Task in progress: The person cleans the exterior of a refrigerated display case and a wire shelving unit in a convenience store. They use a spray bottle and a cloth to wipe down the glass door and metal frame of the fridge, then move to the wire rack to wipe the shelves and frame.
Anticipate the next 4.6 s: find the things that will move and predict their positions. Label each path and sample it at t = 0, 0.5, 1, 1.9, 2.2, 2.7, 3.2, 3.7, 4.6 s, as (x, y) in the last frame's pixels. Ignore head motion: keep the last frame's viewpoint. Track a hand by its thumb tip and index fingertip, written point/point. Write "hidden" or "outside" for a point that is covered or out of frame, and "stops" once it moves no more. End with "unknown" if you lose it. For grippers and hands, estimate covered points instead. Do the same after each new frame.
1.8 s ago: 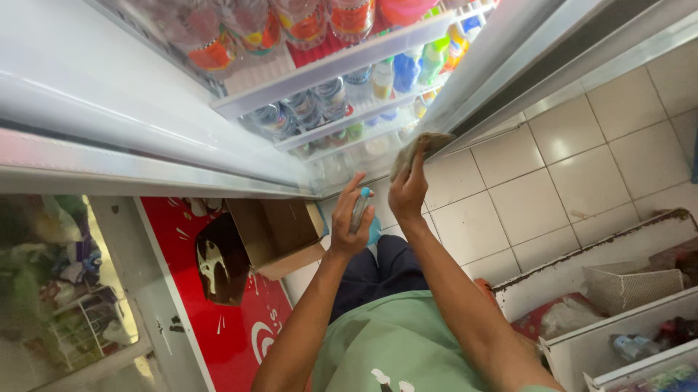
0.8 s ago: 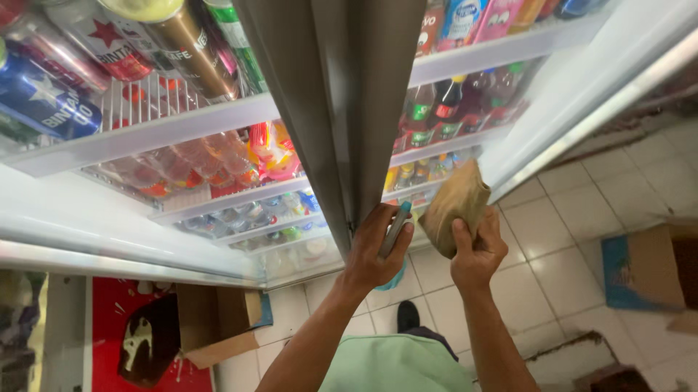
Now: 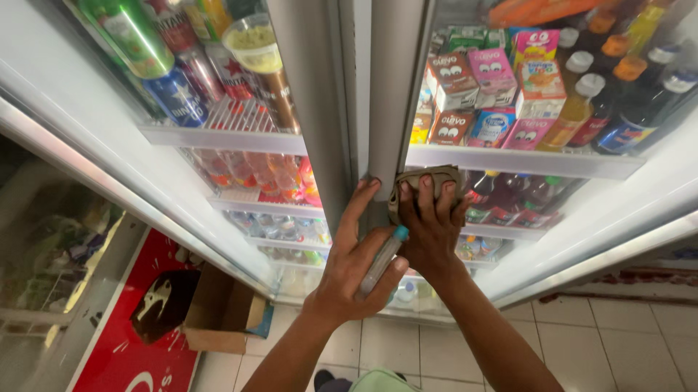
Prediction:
blue spray bottle: (384, 265) (411, 219) (548, 225) outside (617, 230) (417, 231) (524, 253) (597, 269) (428, 264)
olive-brown cleaning cloth: (425, 191) (494, 30) outside outside outside (512, 20) (623, 111) outside (471, 168)
left hand: (400, 257)/(395, 235) (449, 211)/(443, 182) (583, 231)/(584, 189) outside (653, 229)/(661, 197) (436, 226)/(436, 188) (554, 255)/(557, 222) (640, 268)/(640, 240) (437, 247)/(421, 219)
right hand: (395, 213)/(405, 183) (436, 67)/(450, 4) (676, 96)/outside outside outside (451, 78)/(444, 24) (595, 145)/(604, 100) outside (454, 193)/(428, 164)

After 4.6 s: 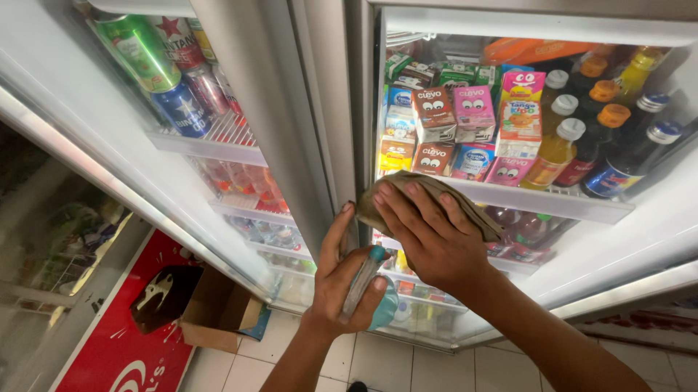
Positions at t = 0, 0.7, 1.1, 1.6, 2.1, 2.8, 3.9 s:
blue spray bottle: (372, 292) (364, 295) (364, 298) (441, 316) (527, 329) (508, 320) (364, 313)
olive-brown cleaning cloth: (428, 201) (431, 220) (504, 200) (476, 222) outside (655, 274) (416, 216)
left hand: (380, 277)/(373, 247) (376, 281)/(378, 253) (375, 280)/(379, 257) (450, 301)/(454, 277) (550, 320)/(559, 298) (543, 305)/(535, 294) (371, 297)/(371, 280)
right hand: (410, 224)/(386, 194) (418, 237)/(397, 212) (461, 217)/(489, 187) (459, 240)/(451, 214) (646, 270)/outside (601, 275)/(690, 272) (393, 239)/(393, 208)

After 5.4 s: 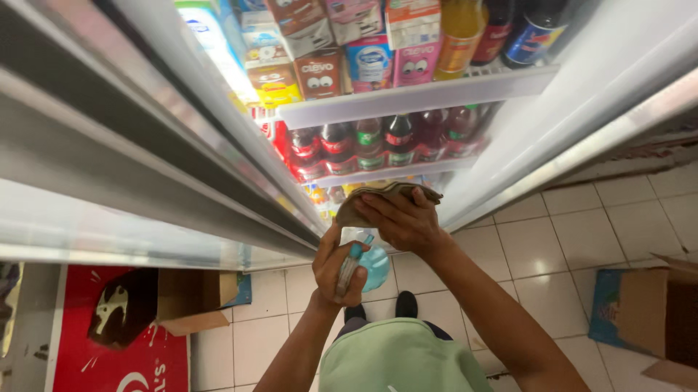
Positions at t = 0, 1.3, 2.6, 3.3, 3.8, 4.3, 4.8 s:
blue spray bottle: (363, 265) (385, 261) (346, 278) (422, 261) (335, 278) (330, 284) (399, 270)
olive-brown cleaning cloth: (384, 199) (469, 196) (371, 224) (509, 207) (401, 213) (360, 230) (476, 218)
left hand: (363, 262)/(364, 240) (396, 255)/(393, 236) (340, 263)/(337, 248) (442, 240)/(437, 236) (334, 260)/(334, 250) (326, 270)/(323, 257) (404, 260)/(405, 243)
right hand: (383, 212)/(364, 199) (430, 210)/(471, 189) (367, 233)/(343, 229) (488, 224)/(507, 199) (360, 240)/(402, 210) (347, 246)/(332, 235) (452, 222)/(492, 211)

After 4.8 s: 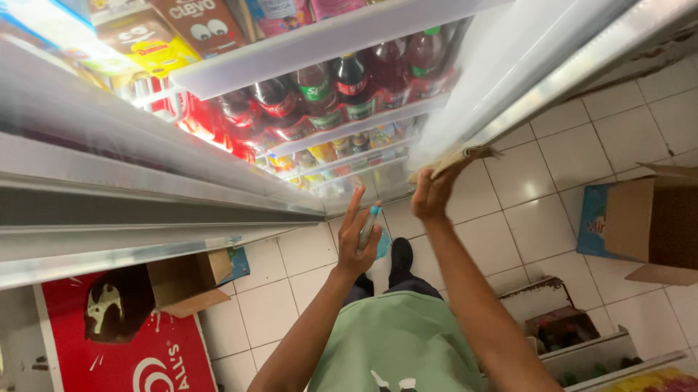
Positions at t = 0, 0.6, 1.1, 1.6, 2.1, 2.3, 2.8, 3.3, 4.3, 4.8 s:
blue spray bottle: (373, 234) (363, 236) (323, 244) (300, 265) (297, 270) (303, 266) (314, 259) (357, 236) (317, 259) (317, 266)
olive-brown cleaning cloth: (453, 162) (432, 159) (366, 182) (363, 193) (322, 199) (362, 193) (328, 206) (442, 169) (361, 193) (329, 212)
left hand: (378, 223)/(377, 204) (363, 224)/(361, 207) (323, 234)/(319, 217) (294, 251)/(285, 229) (295, 252)/(286, 235) (300, 251)/(290, 231) (307, 246)/(299, 227) (359, 223)/(358, 211) (314, 245)/(310, 229) (318, 251)/(311, 234)
right hand: (426, 170)/(469, 152) (390, 185)/(436, 158) (354, 205)/(383, 179) (368, 187)/(379, 177) (299, 238)/(291, 215) (371, 210)/(344, 202) (337, 222)/(315, 209) (420, 179)/(449, 164) (334, 220)/(356, 196) (337, 232)/(328, 215)

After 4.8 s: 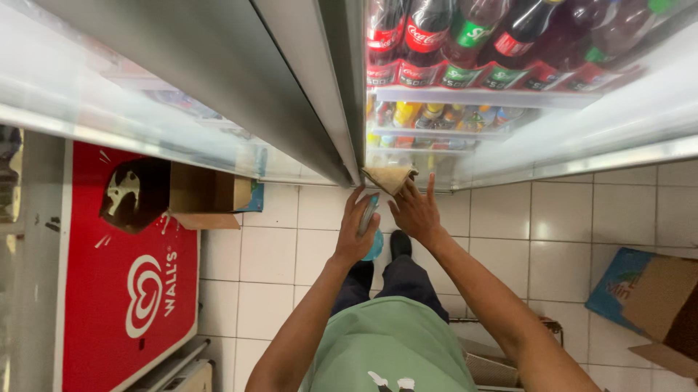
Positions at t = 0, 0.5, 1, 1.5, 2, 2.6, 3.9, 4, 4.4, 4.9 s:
blue spray bottle: (370, 229) (399, 223) (279, 338) outside outside outside outside outside outside outside
olive-brown cleaning cloth: (390, 179) (423, 183) (247, 283) outside outside outside outside outside outside outside
left hand: (377, 214)/(374, 195) (408, 200)/(405, 188) (261, 307)/(259, 291) outside outside outside outside outside outside outside
right hand: (390, 202)/(389, 181) (425, 211)/(419, 183) (274, 299)/(252, 276) outside outside outside outside outside outside outside

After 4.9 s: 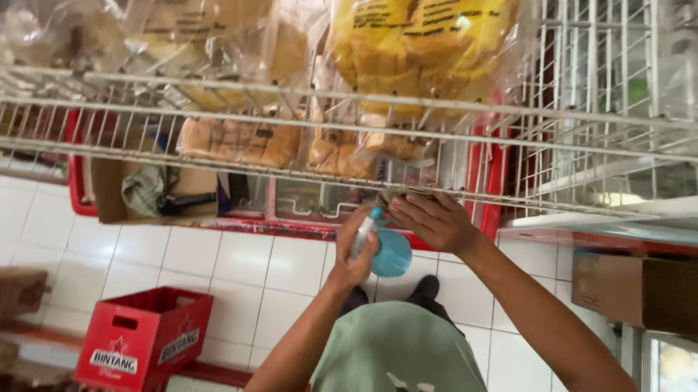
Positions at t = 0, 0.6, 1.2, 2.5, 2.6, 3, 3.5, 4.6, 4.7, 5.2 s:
blue spray bottle: (382, 245) (377, 252) (439, 277) (233, 224) (204, 218) (215, 220) (285, 236) (126, 221) (92, 214) outside
olive-brown cleaning cloth: (410, 199) (398, 195) (471, 219) (297, 172) (260, 168) (252, 169) (351, 184) (161, 151) (117, 144) outside
left hand: (375, 232)/(381, 211) (372, 237)/(382, 217) (458, 268)/(473, 249) (231, 203)/(232, 184) (195, 197)/(200, 183) (202, 198)/(211, 183) (290, 216)/(297, 199) (115, 194)/(113, 175) (79, 189)/(78, 170) outside
right hand: (401, 214)/(389, 204) (399, 212)/(395, 202) (482, 243)/(495, 228) (288, 203)/(265, 173) (253, 198)/(224, 172) (253, 192)/(225, 172) (339, 205)/(333, 184) (174, 180)/(141, 156) (133, 171)/(96, 150) outside

